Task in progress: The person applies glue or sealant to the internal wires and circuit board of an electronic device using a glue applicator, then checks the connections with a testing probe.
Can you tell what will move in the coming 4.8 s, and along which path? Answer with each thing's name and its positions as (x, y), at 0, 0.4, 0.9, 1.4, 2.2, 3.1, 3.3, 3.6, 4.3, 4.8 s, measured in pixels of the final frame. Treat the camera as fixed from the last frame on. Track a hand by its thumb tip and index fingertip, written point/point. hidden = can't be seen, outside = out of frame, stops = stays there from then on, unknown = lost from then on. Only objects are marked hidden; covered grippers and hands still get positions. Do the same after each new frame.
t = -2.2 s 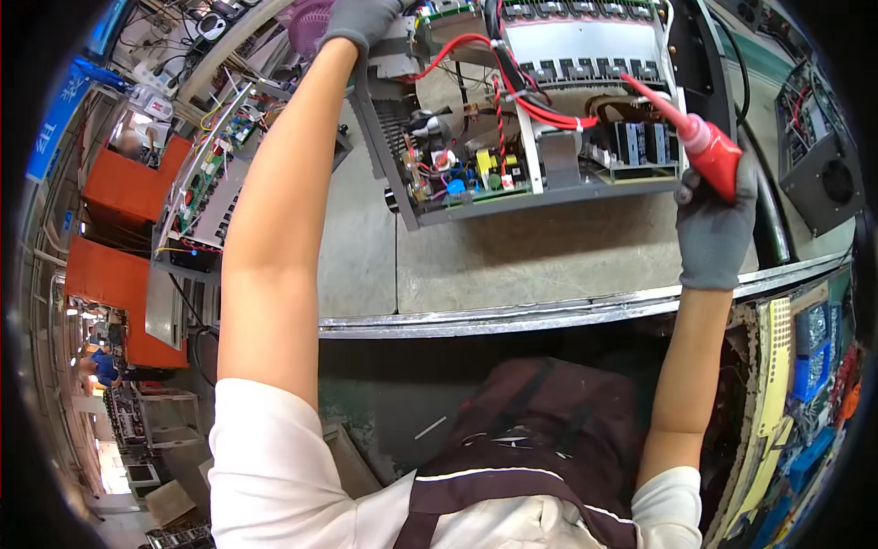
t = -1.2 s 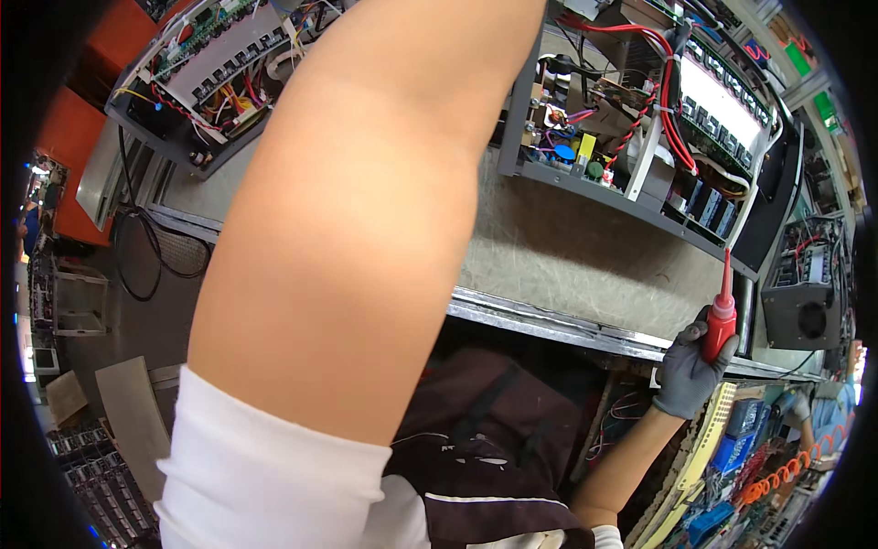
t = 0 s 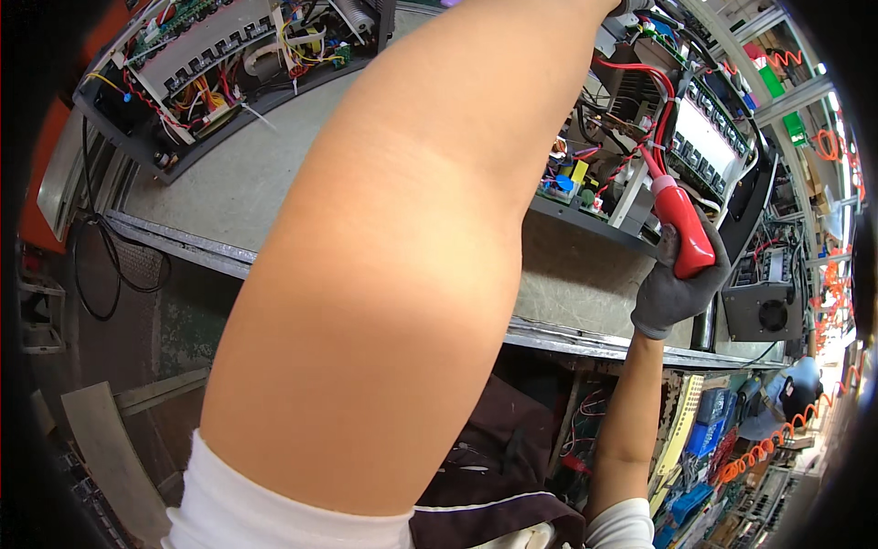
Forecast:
red glue bottle: (680, 222) (660, 203) (647, 196) (677, 257) (674, 289) (660, 330) (661, 342) (679, 377) (651, 430) (633, 417)
open electronic device chassis with red cables: (652, 137) (646, 138) (641, 144) (642, 147) (643, 142) (651, 159) (662, 176) (733, 280) (737, 312) (739, 316)
left hand: outside outside outside (652, 5)/outside (631, 5)/outside outside (644, 9)/outside (671, 196)/(698, 172) (686, 226)/(715, 198) (692, 223)/(715, 200)
right hand: (666, 223)/(709, 225) (643, 202)/(688, 193) (632, 194)/(671, 178) (664, 250)/(705, 249) (708, 312)/(680, 279) (697, 348)/(668, 320) (695, 360)/(669, 329) (708, 405)/(689, 364) (619, 427)/(694, 453) (602, 426)/(670, 442)

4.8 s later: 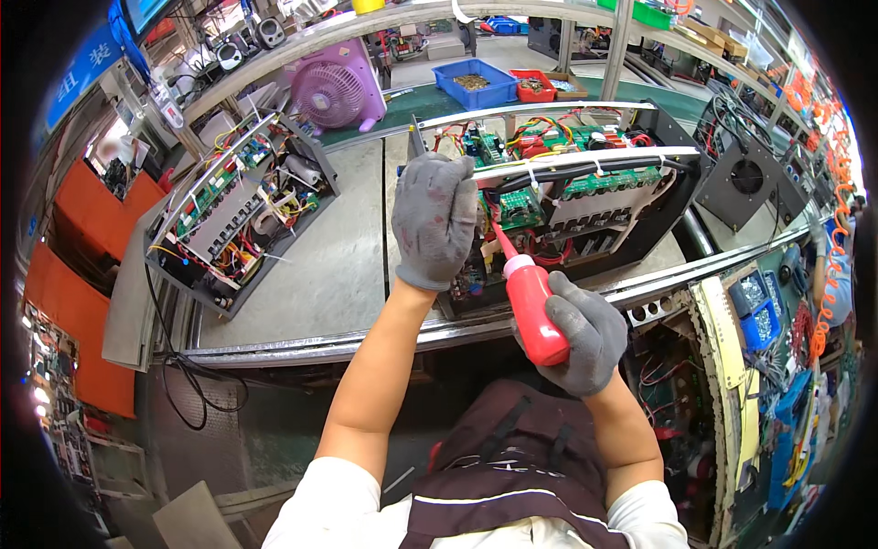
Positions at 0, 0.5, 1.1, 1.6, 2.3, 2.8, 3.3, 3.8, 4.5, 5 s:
red glue bottle: (534, 306) (574, 286) (539, 312) (502, 309) (743, 355) (763, 309) (766, 319) stops
open electronic device chassis with red cables: (562, 199) (563, 195) (551, 198) (550, 201) (566, 198) (554, 200) (548, 203) (560, 197) (558, 211) (566, 227)
left hand: (471, 184)/(470, 165) (468, 184)/(469, 167) (472, 184)/(470, 165) (467, 186)/(468, 167) (408, 177)/(416, 155) (398, 173)/(396, 151) (393, 163)/(390, 145) (401, 175)/(400, 151) (420, 232)/(427, 202) (498, 177)/(501, 157)
right hand: (526, 326)/(550, 300) (549, 300)/(600, 273) (525, 326)/(561, 302) (512, 336)/(502, 327) (749, 369)/(742, 347) (756, 318)/(768, 312) (759, 472)/(759, 478) (765, 372)/(765, 370) (770, 348)/(774, 346) (675, 388)/(665, 380)

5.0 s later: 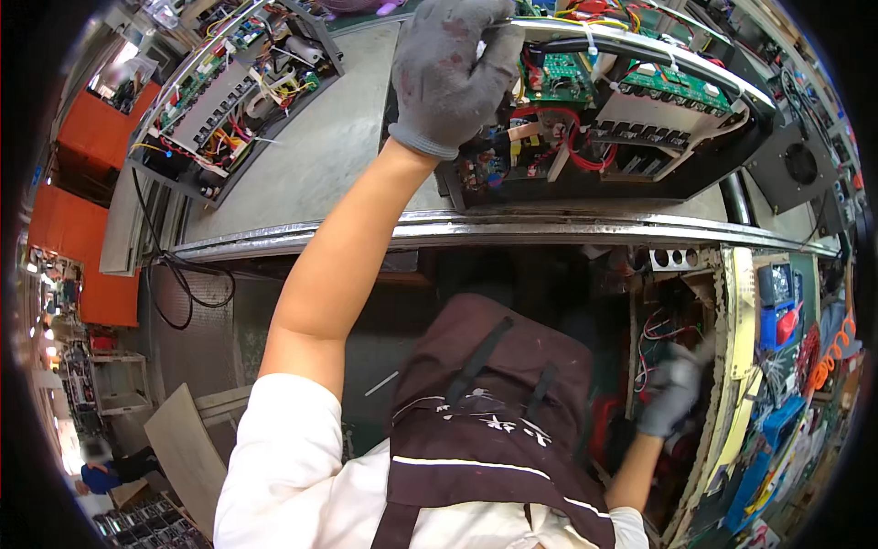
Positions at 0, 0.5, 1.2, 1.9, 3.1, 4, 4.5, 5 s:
open electronic device chassis with red cables: (604, 110) (580, 102) (575, 101) (577, 98) (573, 103) (563, 115) (560, 111) (557, 111)
metal wrench: (690, 364) (509, 264) (522, 249) (532, 232) (544, 218) (541, 224) (524, 240) (523, 246)
left hand: (516, 30)/(520, 2) (520, 36)/(523, 7) (516, 20)/outside (505, 39)/(502, 9) (506, 29)/outside (508, 29)/(505, 6) stops
right hand: (683, 360)/(674, 346) (528, 284)/(507, 295) (541, 260)/(511, 256) (564, 258)/(540, 246) (559, 226)/(564, 236) (564, 235)/(554, 238) (542, 248)/(513, 238) (540, 263)/(521, 245)

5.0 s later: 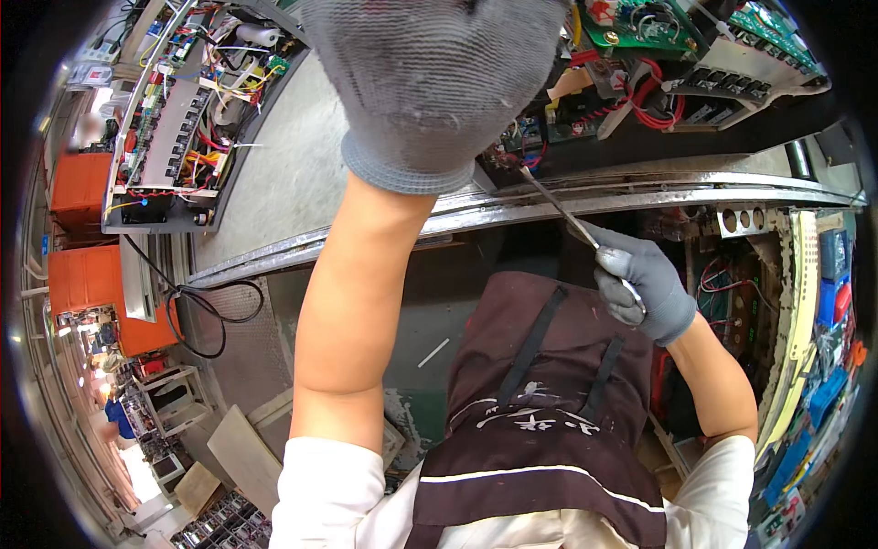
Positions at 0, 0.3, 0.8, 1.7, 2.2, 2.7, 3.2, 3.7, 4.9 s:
open electronic device chassis with red cables: (658, 71) (654, 78) (648, 94) (680, 66) (684, 55) (668, 24) (673, 21) (679, 26) (701, 16)
metal wrench: (580, 231) (565, 245) (581, 227) (552, 234) (570, 235) (591, 228) (563, 211) (606, 220) (554, 241)
right hand: (604, 256)/(576, 227) (580, 264)/(559, 235) (590, 223)/(602, 243) (569, 291)/(565, 281) (596, 301)/(595, 294) (619, 289)/(615, 277) (575, 249)/(571, 245) (639, 244)/(628, 255) (547, 296)/(558, 273)

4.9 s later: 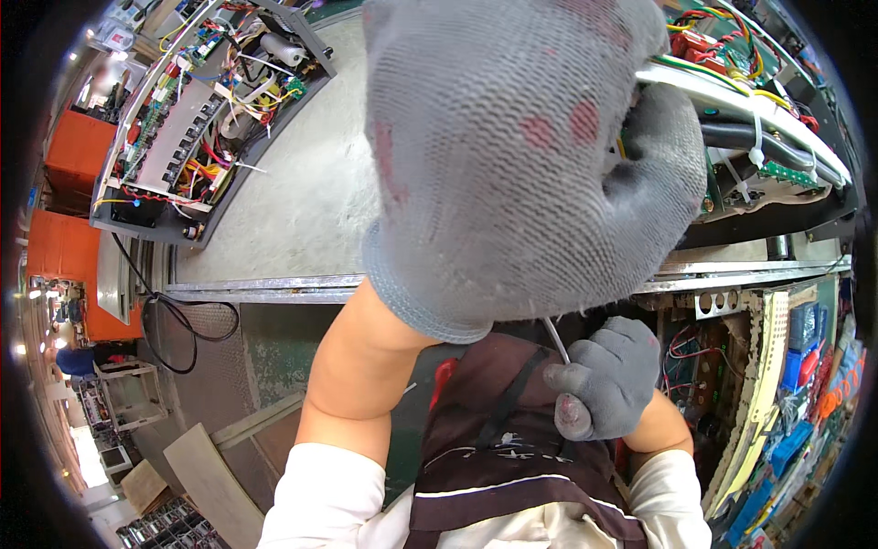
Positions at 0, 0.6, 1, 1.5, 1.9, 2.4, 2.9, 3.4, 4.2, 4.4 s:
open electronic device chassis with red cables: (734, 158) (692, 151) (655, 152) (624, 141) stops
metal wrench: (558, 343) (535, 336) (531, 327) (542, 374) (538, 342) (539, 344) (571, 327) (672, 374) (775, 435) hidden
left hand: (571, 116)/(584, 33) (517, 107)/(521, 26) (529, 92)/(564, 28) (505, 272)/(525, 232) (532, 207)/(508, 195) (513, 191)/(503, 181) (517, 192)/(499, 185) (494, 179)/(481, 170) (494, 185)/(506, 156) (490, 189)/(497, 175)
right hand: (547, 390)/(558, 371) (538, 367)/(542, 368) (522, 356)/(530, 362) (514, 358)/(533, 361) (513, 351)/(533, 354) (510, 321)/(527, 331) (586, 328)/(587, 328) (728, 400)/(719, 384) (786, 439)/(785, 430) (789, 405)/(788, 398)

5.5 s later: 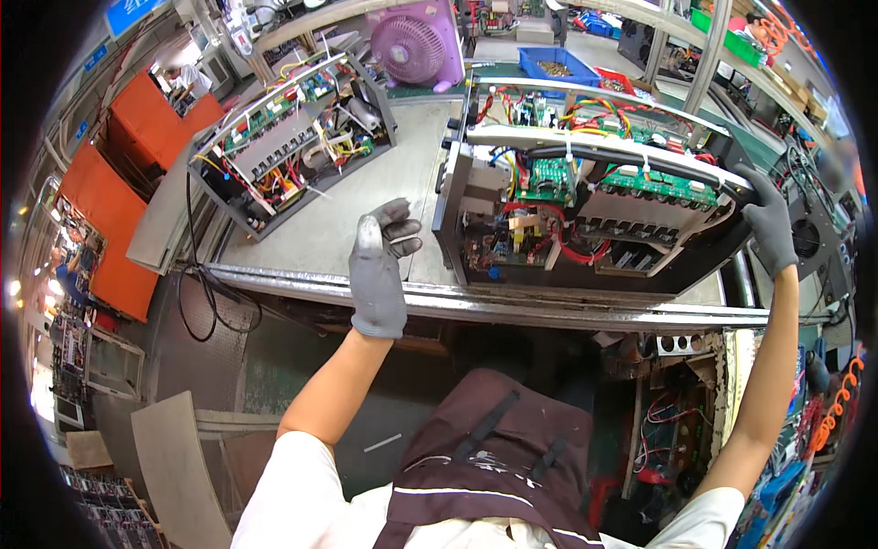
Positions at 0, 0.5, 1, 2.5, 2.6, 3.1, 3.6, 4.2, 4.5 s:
open electronic device chassis with red cables: (590, 199) (589, 199) (580, 172) (579, 177) (558, 150) (491, 140) (536, 174) (526, 177) (551, 193)
left hand: (368, 219)/(400, 204) (463, 192)/(421, 142) (473, 72)/(448, 47) (613, 180)/(653, 126) (549, 144)/(573, 78) (341, 118)/(326, 106) (404, 98)/(388, 73) (411, 124)/(403, 83) (456, 115)/(453, 105)
right hand: (753, 213)/(743, 170) (750, 197)/(739, 170) (763, 219)/(752, 185) (661, 216)/(670, 209) (616, 230)/(638, 199) (453, 251)/(502, 192) (438, 300)/(455, 246) (781, 391)/(794, 395) (781, 386)/(795, 394)

